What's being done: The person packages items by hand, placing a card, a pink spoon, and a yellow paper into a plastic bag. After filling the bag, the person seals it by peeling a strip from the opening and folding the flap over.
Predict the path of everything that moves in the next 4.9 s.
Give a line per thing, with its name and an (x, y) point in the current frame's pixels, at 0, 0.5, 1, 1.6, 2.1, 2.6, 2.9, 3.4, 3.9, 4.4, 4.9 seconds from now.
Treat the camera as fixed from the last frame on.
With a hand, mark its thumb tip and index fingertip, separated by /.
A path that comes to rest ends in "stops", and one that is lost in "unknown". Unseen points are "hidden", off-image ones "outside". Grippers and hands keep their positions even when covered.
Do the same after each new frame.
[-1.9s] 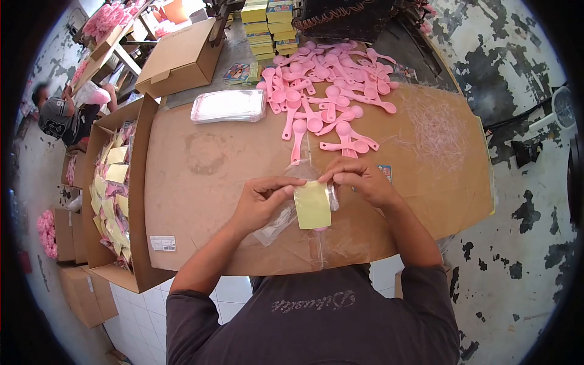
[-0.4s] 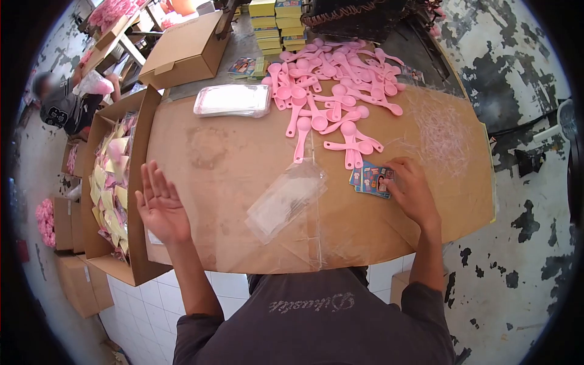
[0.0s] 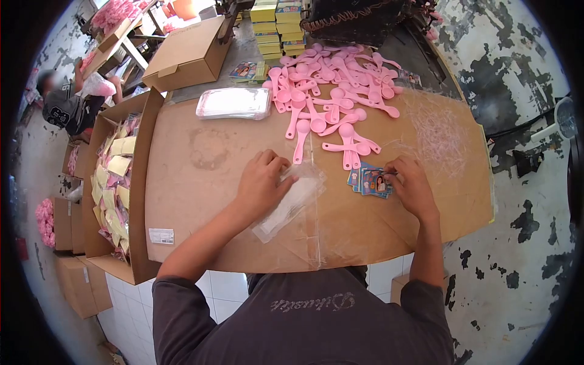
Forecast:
clear plastic bag: (290, 203) (286, 205) (289, 204) (292, 197) (295, 199) (294, 206) (292, 205) (336, 186) (320, 196) (320, 198) (314, 206)
blue picture card with yellow back: (376, 182) (333, 165) (316, 185) (295, 194) (301, 194) (298, 202) (294, 206) (334, 190) (320, 206) (319, 206) (312, 213)
pink plastic spoon: (347, 148) (347, 148) (347, 148) (343, 147) (333, 157) (315, 170) (288, 207) (331, 192) (305, 221) (325, 196) (315, 191)
left hand: (289, 175)/(286, 164) (300, 177)/(303, 167) (305, 186)/(309, 172) (299, 177)/(301, 160) (302, 183)/(307, 166) (302, 180)/(308, 173) (301, 181)/(307, 177) (295, 178)/(304, 159) (325, 185)/(326, 149) (318, 181)/(328, 169) (316, 185)/(318, 163)
right hand: (388, 178)/(390, 169) (350, 164)/(343, 147) (325, 181)/(316, 171) (344, 156)/(342, 143) (336, 154)/(335, 128) (323, 164)/(331, 138) (320, 179)/(314, 162) (351, 175)/(351, 169) (344, 164)/(343, 154) (335, 160)/(335, 148) (323, 169)/(323, 156)

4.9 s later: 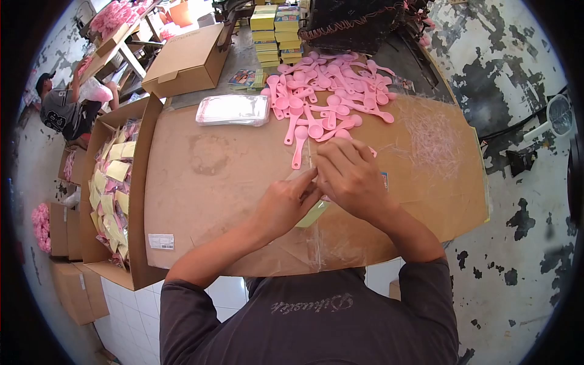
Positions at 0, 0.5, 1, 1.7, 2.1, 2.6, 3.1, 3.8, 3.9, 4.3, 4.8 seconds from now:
clear plastic bag: (315, 207) (305, 200) (321, 200) (315, 197) (318, 195) (318, 196) (316, 202) (316, 203) (302, 204) (110, 196) hidden
blue picture card with yellow back: (314, 214) (304, 205) (321, 205) (315, 200) (318, 197) (318, 199) (316, 202) (317, 203) (303, 204) (110, 196) hidden
clear plastic bag: (276, 231) (276, 231) (276, 231) (276, 231) (276, 231) (276, 231) (276, 231) (276, 231) (276, 231) (276, 231) (292, 214)
blue picture card with yellow back: (383, 182) (383, 182) (383, 182) (383, 182) (383, 182) (383, 182) (383, 182) (383, 182) (383, 182) (371, 183) (373, 179)
left hand: (316, 188)/(317, 166) (300, 175)/(304, 173) (309, 173)/(313, 177) (300, 186)/(303, 179) (292, 185)/(299, 180) (294, 189)/(301, 183) (299, 184)/(300, 178) (304, 202)/(304, 186) (286, 205)/(285, 189) (176, 196)/(178, 176) (294, 194)/(287, 190)
right hand: (323, 172)/(323, 159) (432, 151)/(430, 145) (345, 193)/(339, 175) (324, 182)/(319, 178) (330, 179)/(325, 175) (331, 184)/(323, 179) (329, 190)/(323, 180) (330, 200)/(320, 176) (342, 192)/(334, 170) (385, 183)/(387, 169) (388, 172)/(390, 165)

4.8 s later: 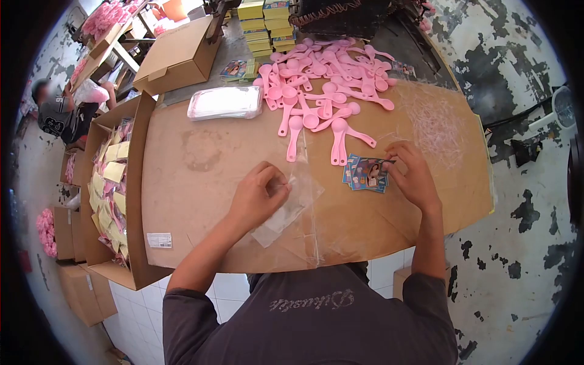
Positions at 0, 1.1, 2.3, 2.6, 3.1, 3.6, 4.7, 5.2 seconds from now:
clear plastic bag: (288, 208) (281, 216) (287, 203) (288, 208) (290, 210) (295, 219) (314, 213) (298, 205)
blue picture card with yellow back: (370, 172) (319, 174) (285, 206) (287, 205) (285, 214) (290, 227) (313, 226) (296, 213)
pink plastic spoon: (359, 135) (359, 135) (372, 125) (329, 166) (296, 199) (299, 219) hidden (308, 191)
left hand: (288, 189)/(281, 184) (296, 185)/(301, 186) (293, 184)/(297, 180) (295, 185)/(299, 180) (296, 186)/(303, 180) (295, 191)/(306, 179) (320, 191)/(319, 160) (305, 187)/(308, 175)
right hand: (388, 164)/(390, 156) (338, 166)/(333, 156) (382, 128)/(381, 121) (352, 154)/(348, 151) (311, 181)/(300, 165) (316, 204)/(311, 202) (328, 173)/(327, 159) (411, 157)/(408, 162)

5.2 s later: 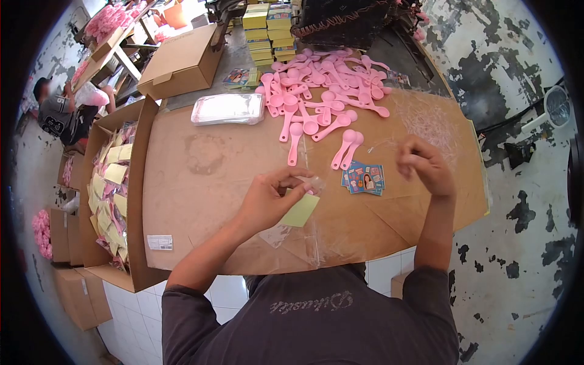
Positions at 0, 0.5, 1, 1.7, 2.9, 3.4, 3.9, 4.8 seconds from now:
clear plastic bag: (301, 204) (305, 199) (314, 200) (314, 197) (112, 198) hidden hidden hidden
blue picture card with yellow back: (300, 210) (304, 204) (314, 203) (314, 199) (112, 198) hidden hidden hidden
clear plastic bag: (276, 234) (276, 234) (276, 234) (276, 234) (276, 234) (295, 208) (292, 206) (291, 211)
blue picture card with yellow back: (366, 178) (366, 178) (366, 178) (366, 178) (367, 177) (364, 176) (331, 174) (296, 206)
left hand: (307, 188)/(310, 177) (305, 176)/(311, 175) (300, 186)/(303, 179) (290, 186)/(296, 180) (134, 220)/(147, 182) (294, 197)/(288, 187) (300, 186)/(296, 170) (302, 192)/(303, 173)
right hand: (406, 158)/(404, 162) (414, 148)/(413, 131) (322, 186)/(316, 178) (328, 179)/(322, 177) (374, 182)/(375, 163) (377, 174)/(380, 166) (342, 169)/(339, 160) (319, 199)/(315, 194)

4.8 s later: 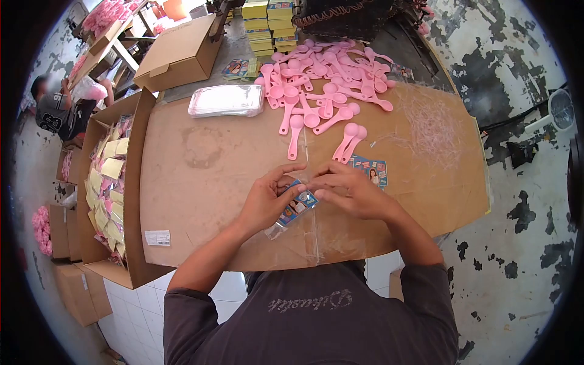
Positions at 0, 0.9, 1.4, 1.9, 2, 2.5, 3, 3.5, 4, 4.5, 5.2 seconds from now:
clear plastic bag: (291, 210) (296, 210) (293, 208) (311, 205) (325, 196) (324, 201) (315, 209) (307, 198) (313, 202) (311, 193) (315, 194)
blue picture card with yellow back: (296, 204) (298, 205) (294, 210) (311, 210) (313, 211) (324, 211) (316, 216) (308, 202) (314, 205) (312, 193) (316, 195)
pink plastic spoon: (345, 142) (319, 160) (299, 193) (312, 209) (326, 198) (310, 215) (298, 228) (308, 224) (312, 227) (308, 216) (312, 217)
left hand: (302, 187)/(304, 168) (302, 186)/(307, 173) (298, 182)/(306, 175) (296, 187)/(302, 162) (298, 188)/(300, 156) (318, 185)/(322, 164) (318, 192)/(320, 171) (299, 178)/(303, 163) (300, 177)/(301, 161) (296, 174)/(302, 168) (293, 176)/(300, 170)
right hand: (320, 196)/(316, 190) (324, 161)/(324, 125) (316, 175)/(312, 151) (325, 196)/(320, 190) (334, 191)/(332, 179) (338, 165)/(337, 155) (325, 173)/(326, 162) (451, 138)/(450, 125) (326, 190)/(323, 166) (324, 174)/(320, 171) (328, 174)/(324, 173)

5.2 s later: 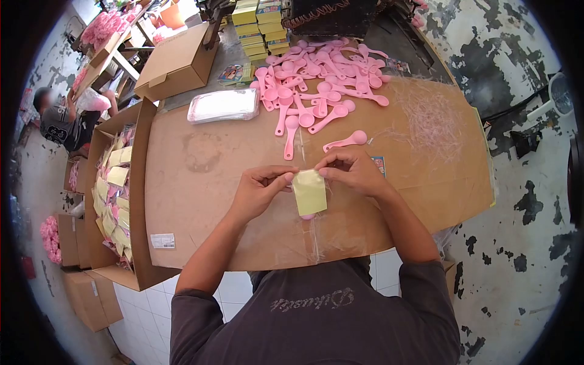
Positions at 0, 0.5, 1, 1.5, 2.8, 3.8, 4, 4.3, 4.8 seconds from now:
clear plastic bag: (310, 193) (306, 189) (302, 182) (290, 173) hidden hidden hidden hidden hidden
blue picture card with yellow back: (309, 193) (307, 186) (303, 180) (291, 171) hidden hidden hidden hidden hidden
pink plastic spoon: (308, 215) (307, 212) (302, 205) (290, 198) hidden hidden hidden hidden hidden
left hand: (288, 175)/(295, 169) (286, 172)/(293, 163) (289, 186)/(291, 168) (275, 174)/(276, 159) (240, 120)/(244, 104) (238, 113)/(240, 105) (237, 107)/(239, 102) (236, 104)/(238, 101) (244, 106)/(242, 97)
right hand: (322, 172)/(319, 171) (319, 187)/(310, 162) (317, 180)/(307, 153) (319, 171)/(311, 152) (320, 181)/(314, 171) stops

